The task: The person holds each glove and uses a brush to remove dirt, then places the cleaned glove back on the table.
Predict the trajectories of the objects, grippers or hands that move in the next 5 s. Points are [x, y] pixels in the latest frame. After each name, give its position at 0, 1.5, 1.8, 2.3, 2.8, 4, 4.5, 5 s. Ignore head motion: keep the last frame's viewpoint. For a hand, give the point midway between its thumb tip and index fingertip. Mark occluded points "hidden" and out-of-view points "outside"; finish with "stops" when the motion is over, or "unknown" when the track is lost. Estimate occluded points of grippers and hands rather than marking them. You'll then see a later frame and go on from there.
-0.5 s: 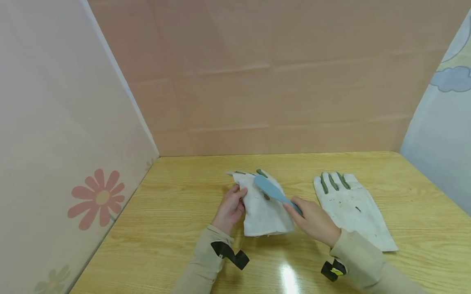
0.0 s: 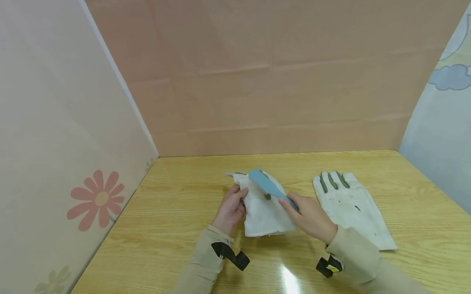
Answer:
white work glove with green finger trim: [263, 206] [260, 203] [262, 204] [258, 202] [260, 203] [255, 199] [259, 201] [254, 197]
light blue brush: [272, 189] [279, 193] [274, 186] [277, 196] [273, 190] [281, 202] [279, 196] [291, 206]
left hand: [251, 186] [248, 184] [250, 185] [246, 184] [247, 184] [243, 182] [245, 183] [239, 181]
right hand: [288, 209] [297, 214] [293, 210] [296, 218] [291, 211] [303, 224] [298, 218] [310, 226]

